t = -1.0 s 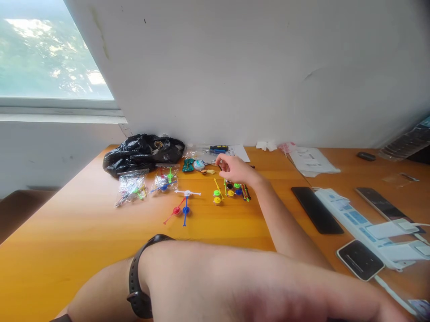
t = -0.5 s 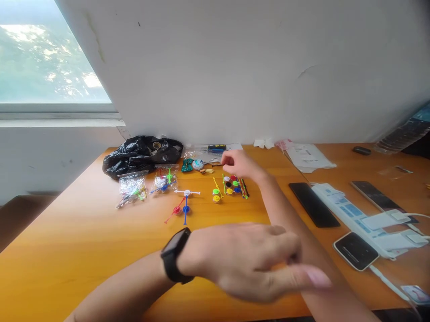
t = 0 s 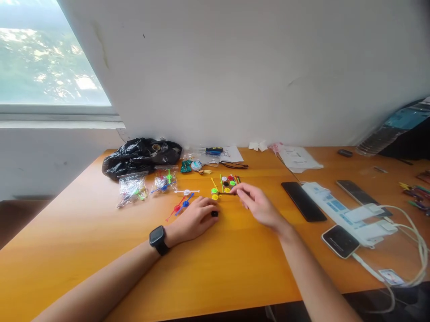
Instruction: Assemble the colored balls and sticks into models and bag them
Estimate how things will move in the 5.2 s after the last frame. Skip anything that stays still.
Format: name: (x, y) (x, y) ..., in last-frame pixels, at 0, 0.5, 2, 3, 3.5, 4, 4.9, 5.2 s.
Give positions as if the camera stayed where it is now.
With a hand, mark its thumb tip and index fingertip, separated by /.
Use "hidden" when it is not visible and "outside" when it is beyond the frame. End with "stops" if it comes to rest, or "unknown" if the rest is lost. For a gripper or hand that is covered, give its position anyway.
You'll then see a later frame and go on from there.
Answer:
black stick: (227, 194) (213, 209) (217, 213) (217, 214) (214, 214) (214, 214) hidden hidden
blue ball-and-stick model: (185, 204) (183, 204) (183, 204) (183, 204) (177, 207) (171, 210) (175, 203) (175, 203)
left hand: (219, 219)/(221, 215) (215, 217)/(215, 206) (215, 218)/(215, 214) (215, 214)/(214, 218) (209, 201)/(211, 203) (201, 194)/(204, 196) (218, 219)/(217, 221) (207, 213)/(205, 216)
right hand: (235, 190)/(232, 194) (215, 212)/(217, 211) (215, 210)/(219, 208) (213, 213)/(218, 212) (220, 198)/(223, 208) (220, 198)/(222, 206) (223, 204)/(218, 196) (221, 205)/(220, 202)

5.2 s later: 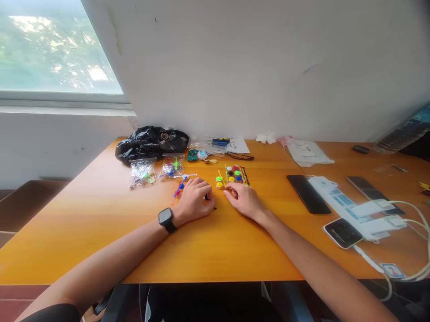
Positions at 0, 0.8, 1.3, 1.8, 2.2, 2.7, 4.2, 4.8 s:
yellow stick: (221, 180) (223, 184) (225, 186) (225, 185) (225, 185) (225, 185) (223, 190) (223, 189)
yellow ball: (219, 185) (219, 185) (219, 185) (219, 185) hidden hidden (217, 197) (217, 197)
left hand: (212, 198)/(210, 200) (214, 194)/(213, 194) (212, 194)/(214, 184) (215, 198)/(223, 194) (215, 200)/(224, 192) (215, 199)/(222, 194) (218, 199)/(219, 197) (215, 201)/(218, 200)

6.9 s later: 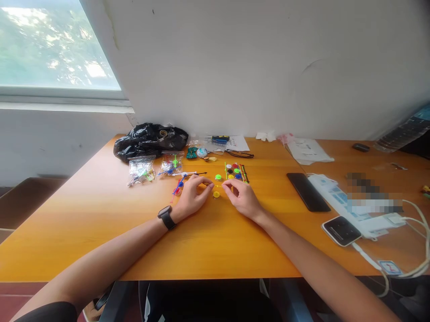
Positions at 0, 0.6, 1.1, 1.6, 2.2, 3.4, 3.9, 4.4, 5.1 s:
yellow stick: (218, 185) (218, 188) (218, 190) (219, 190) (218, 191) (216, 195) hidden hidden hidden
yellow ball: (216, 194) (216, 194) (216, 194) (216, 194) (217, 195) (190, 180) stops
left hand: (212, 184)/(213, 187) (211, 188)/(213, 189) (214, 188)/(213, 192) (216, 191)/(214, 194) (215, 192)/(216, 193) (212, 183)/(213, 180) (224, 207)/(231, 198) (224, 210)/(231, 200) (205, 192)/(217, 191)
right hand: (224, 186)/(223, 189) (227, 185)/(222, 183) (222, 191)/(221, 187) (222, 192)/(221, 188) (221, 193)/(221, 190) (232, 176)/(232, 186) (228, 184)/(225, 184) (226, 185)/(221, 181) (222, 189)/(218, 183)

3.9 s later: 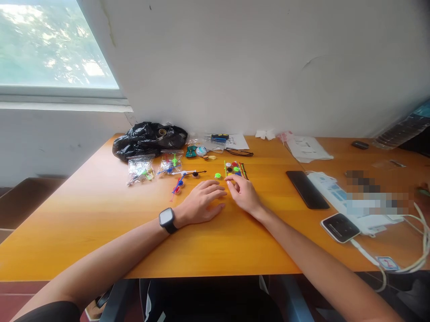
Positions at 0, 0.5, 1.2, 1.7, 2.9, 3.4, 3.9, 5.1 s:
green stick: (224, 169) (224, 169) (224, 169) (221, 171) (212, 175) (217, 179) (221, 183) (220, 185)
green ball: (218, 175) (218, 175) (218, 175) (218, 175) hidden hidden (220, 196) (219, 193)
left hand: (224, 205)/(230, 196) (224, 208)/(230, 198) (204, 190)/(216, 190) (212, 191)/(211, 192) (212, 193)/(220, 178) (214, 193)/(222, 187) (217, 199)/(230, 194) (218, 199)/(226, 199)
right hand: (228, 182)/(224, 182) (225, 184)/(220, 179) (222, 188)/(217, 182) (222, 189)/(218, 182) (220, 195)/(215, 187) (220, 194)/(216, 191) (227, 188)/(223, 187) (225, 189)/(221, 187)

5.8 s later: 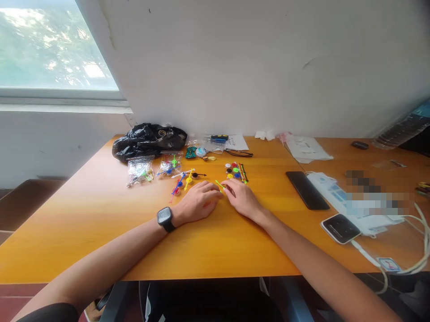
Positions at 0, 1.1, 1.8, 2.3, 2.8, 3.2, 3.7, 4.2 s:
green stick: (219, 185) (217, 191) (219, 191) (214, 191) (225, 209) (228, 206) (224, 199) (217, 190)
left hand: (216, 199)/(225, 196) (214, 195)/(216, 193) (214, 194)/(217, 192) (215, 193)/(217, 188) (213, 187)/(216, 179) (226, 217)/(230, 209) (221, 202)/(223, 205) (216, 193)/(217, 193)
right hand: (225, 188)/(220, 186) (221, 191)/(215, 187) (223, 194)/(218, 188) (224, 187)/(223, 186) (227, 181)/(229, 189) (228, 186)/(228, 191) (223, 187)/(229, 196) (225, 178)/(234, 191)

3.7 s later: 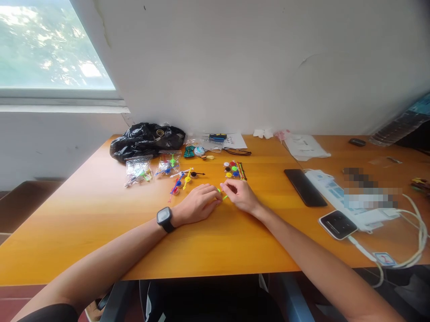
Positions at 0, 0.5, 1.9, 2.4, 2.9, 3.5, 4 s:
green stick: (222, 198) (216, 188) (217, 181) (217, 183) (218, 187) (215, 184) (219, 189)
left hand: (220, 201)/(222, 203) (215, 191)/(216, 191) (210, 181)/(208, 184) (212, 181)/(201, 187) (215, 188)/(208, 188) (213, 188)/(213, 179) (215, 197)/(216, 182)
right hand: (221, 185)/(228, 194) (224, 177)/(232, 189) (222, 181)/(224, 182) (223, 183)/(231, 188) (224, 188)/(230, 191) (224, 187)/(230, 192) (226, 191)/(234, 197)

